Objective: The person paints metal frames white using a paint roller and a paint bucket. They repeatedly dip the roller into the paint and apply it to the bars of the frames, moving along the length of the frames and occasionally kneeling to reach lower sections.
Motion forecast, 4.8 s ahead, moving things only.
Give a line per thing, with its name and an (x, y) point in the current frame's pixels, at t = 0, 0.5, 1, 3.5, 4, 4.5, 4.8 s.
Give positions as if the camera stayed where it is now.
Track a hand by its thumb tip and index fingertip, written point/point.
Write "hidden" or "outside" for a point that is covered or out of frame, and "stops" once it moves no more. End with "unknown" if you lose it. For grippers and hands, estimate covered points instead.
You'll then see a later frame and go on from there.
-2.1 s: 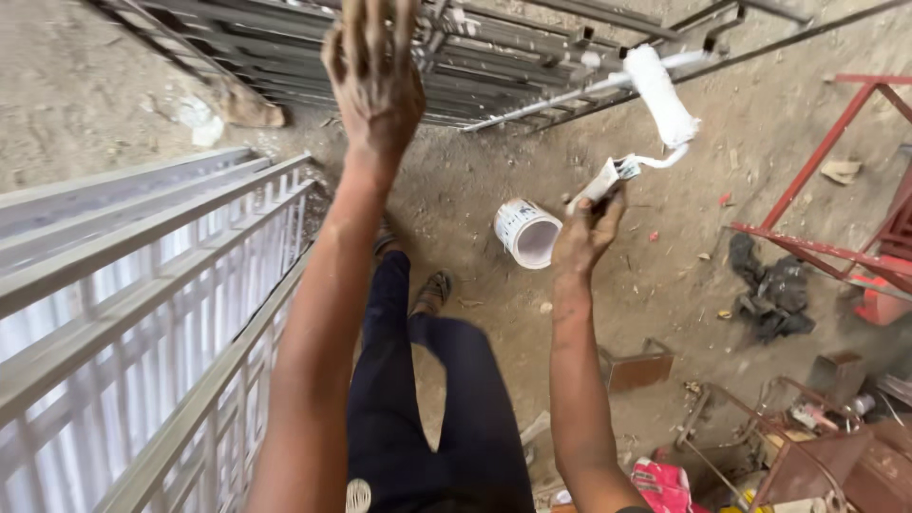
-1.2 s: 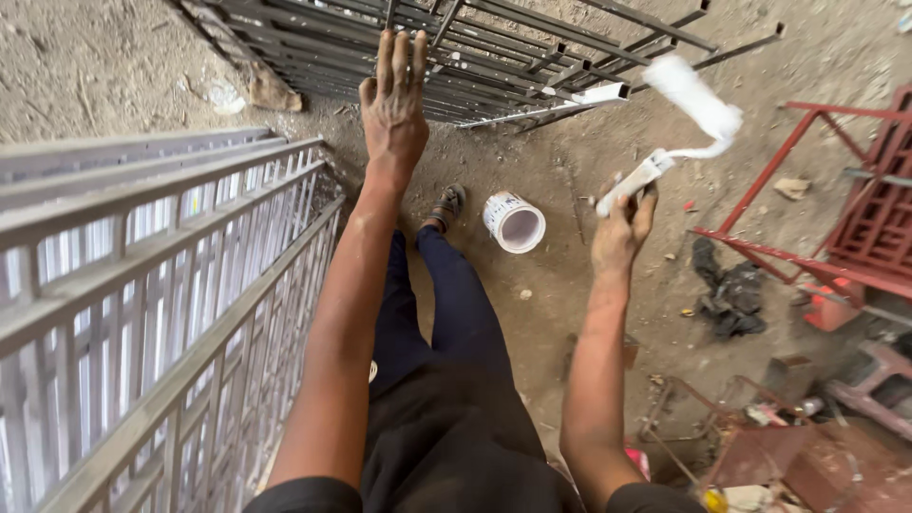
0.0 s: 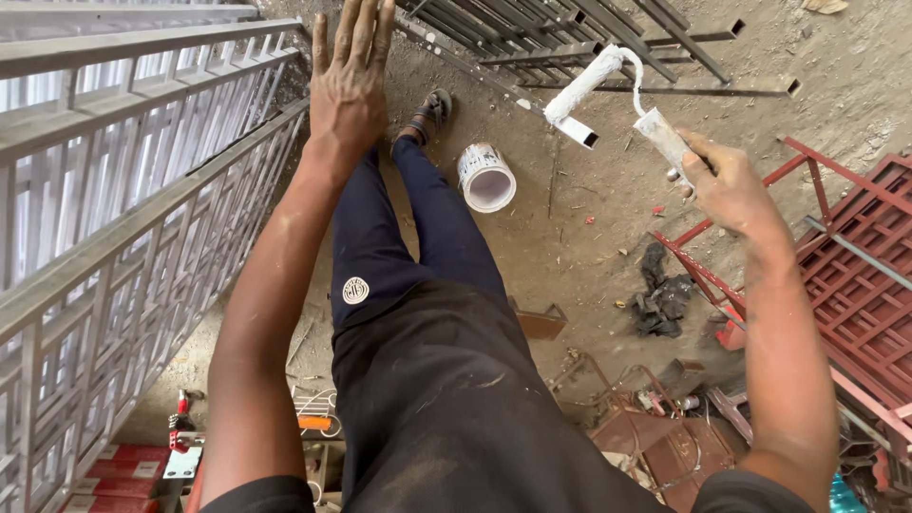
small white paint roller: (633, 103) (622, 79) (622, 72) (605, 38) outside (549, 31) (531, 11)
left hand: (356, 76)/(385, 2) (361, 60)/outside (386, 45)/outside outside unknown
right hand: (684, 158)/(682, 132) (677, 128)/(681, 106) (681, 101)/(679, 88) (683, 48)/(689, 71) (599, 15)/(590, 19) (589, 71)/(592, 76) (565, 55)/(588, 24)

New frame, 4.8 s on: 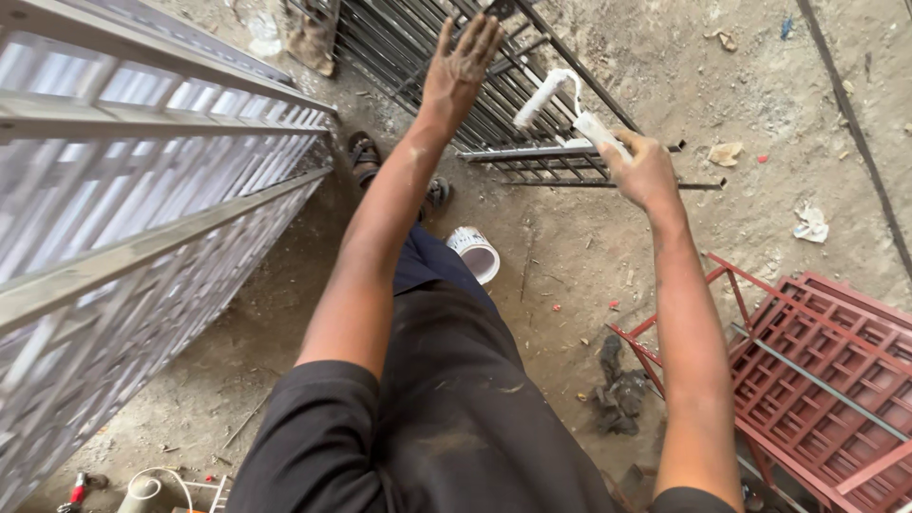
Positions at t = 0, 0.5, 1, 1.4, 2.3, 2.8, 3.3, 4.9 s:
small white paint roller: (576, 111) (550, 123) (518, 86) (511, 59) outside outside (396, 12) outside
left hand: (449, 54)/(516, 11) (375, 7)/outside (336, 146)/(341, 123) (322, 242)/(313, 224) (375, 241)/(366, 224) (407, 231)/(409, 212) (387, 195)/(387, 188) (470, 194)/(470, 189)
right hand: (600, 142)/(615, 125) (591, 162)/(584, 134) (552, 112)/(545, 88) (555, 87)/(538, 59) outside outside (396, 75)/(379, 61) outside

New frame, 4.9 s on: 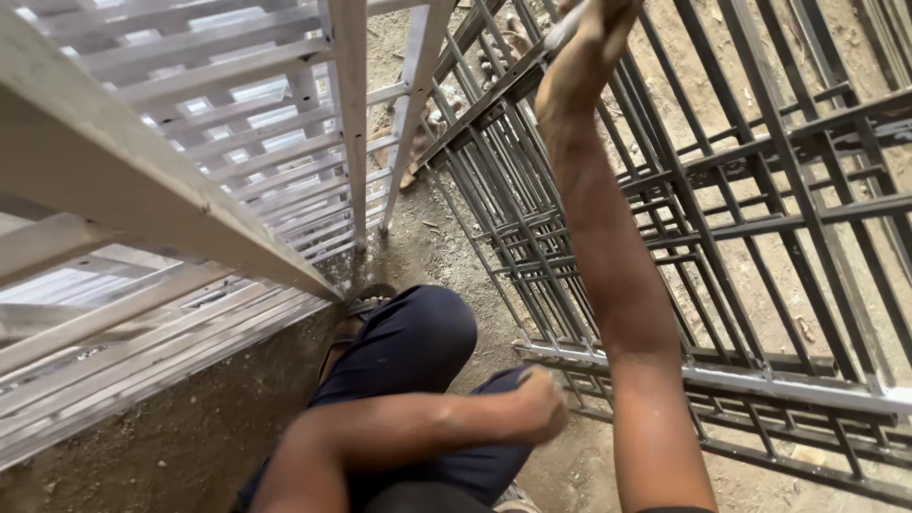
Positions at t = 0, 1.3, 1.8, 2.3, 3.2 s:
small white paint roller: (566, 29) (659, 36) (533, 103) (442, 151) (435, 158)
left hand: (544, 421)/(540, 412) (542, 415)/(547, 408) (554, 417)/(555, 407) (527, 413)/(528, 403) (503, 422)/(503, 422)
right hand: outside (689, 94)/(706, 60) (562, 89)/(561, 95) (473, 156)/(477, 145) (470, 178)/(457, 158)

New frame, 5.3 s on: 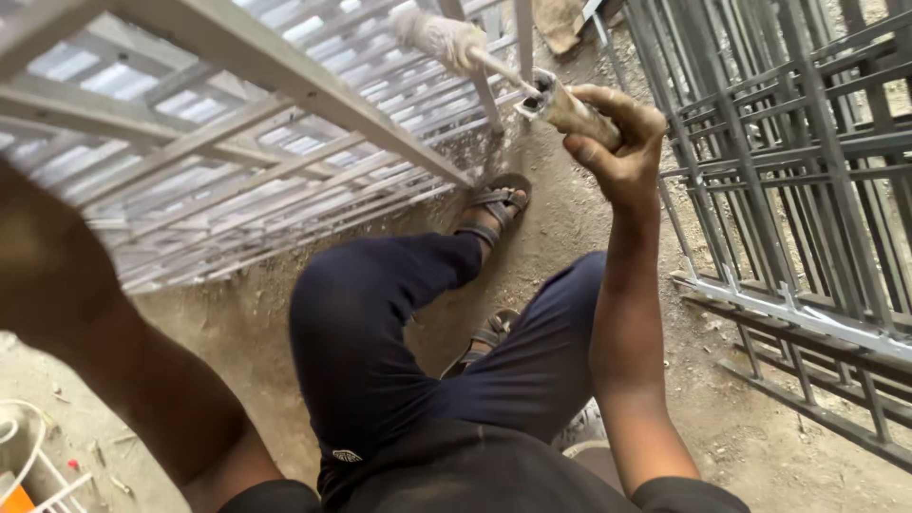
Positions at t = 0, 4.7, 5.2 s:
small white paint roller: (513, 83) (436, 161) (411, 178)
right hand: (571, 138)/(578, 96) (500, 184)/(494, 159) (486, 182)/(477, 160)

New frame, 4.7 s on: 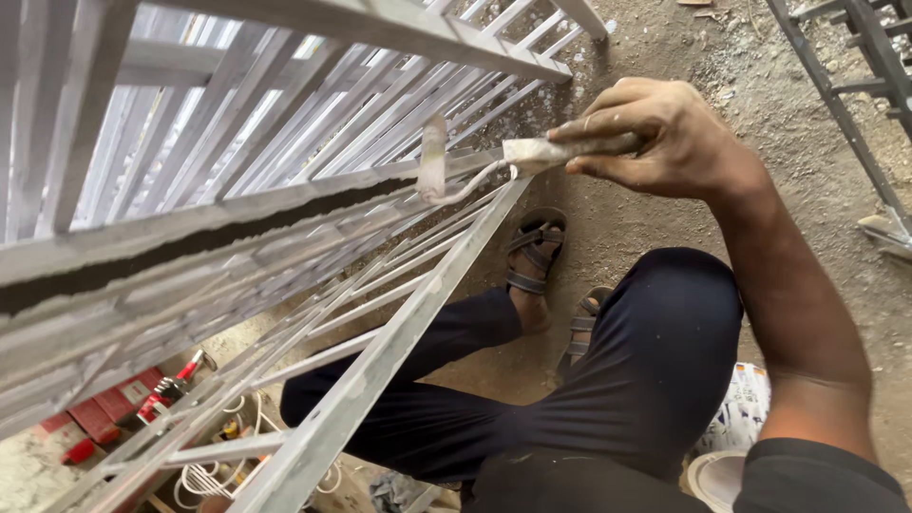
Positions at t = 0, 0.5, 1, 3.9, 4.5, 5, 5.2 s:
small white paint roller: (492, 164) (468, 187) (422, 194) (562, 180) (441, 177) (199, 134) outside
white painted metal grille frame: hidden hidden hidden (235, 282) (114, 333) outside outside
right hand: (580, 172)/(567, 142) (564, 167)/(546, 143) (519, 171)/(498, 142) (618, 172)/(607, 148) (550, 165)/(527, 135) (392, 147)/(348, 43) (226, 147)/outside

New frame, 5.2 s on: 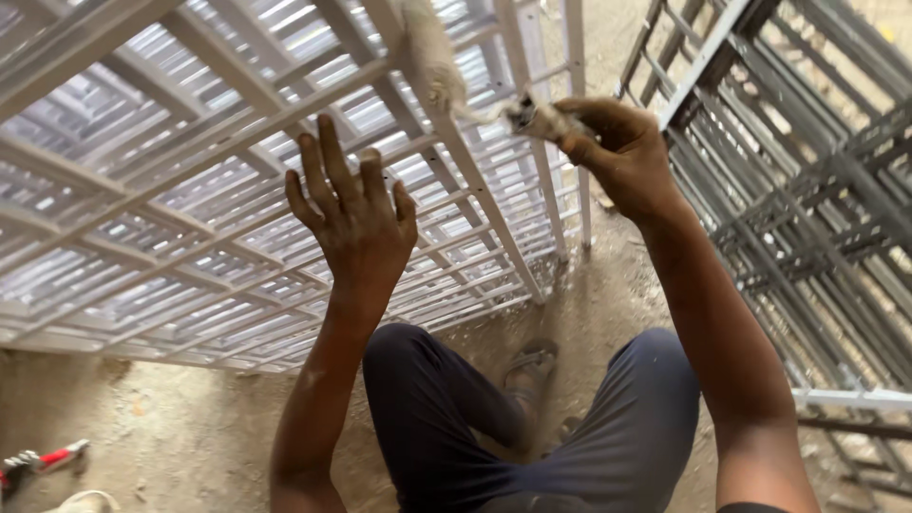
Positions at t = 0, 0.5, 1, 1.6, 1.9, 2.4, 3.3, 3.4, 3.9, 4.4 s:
small white paint roller: (484, 108) (731, 43) (500, 252) (481, 344) outside (118, 470) outside outside outside (26, 322)
white painted metal grille frame: (264, 200) (184, 106) stops
left hand: (390, 179)/(368, 161) (423, 221)/(375, 178) outside outside outside outside outside outside outside outside
right hand: (560, 140)/(553, 110) (718, 119)/(708, 98) (584, 281)/(580, 261) (518, 371)/(562, 384) outside (51, 484)/(111, 451) outside outside outside outside/(10, 279)

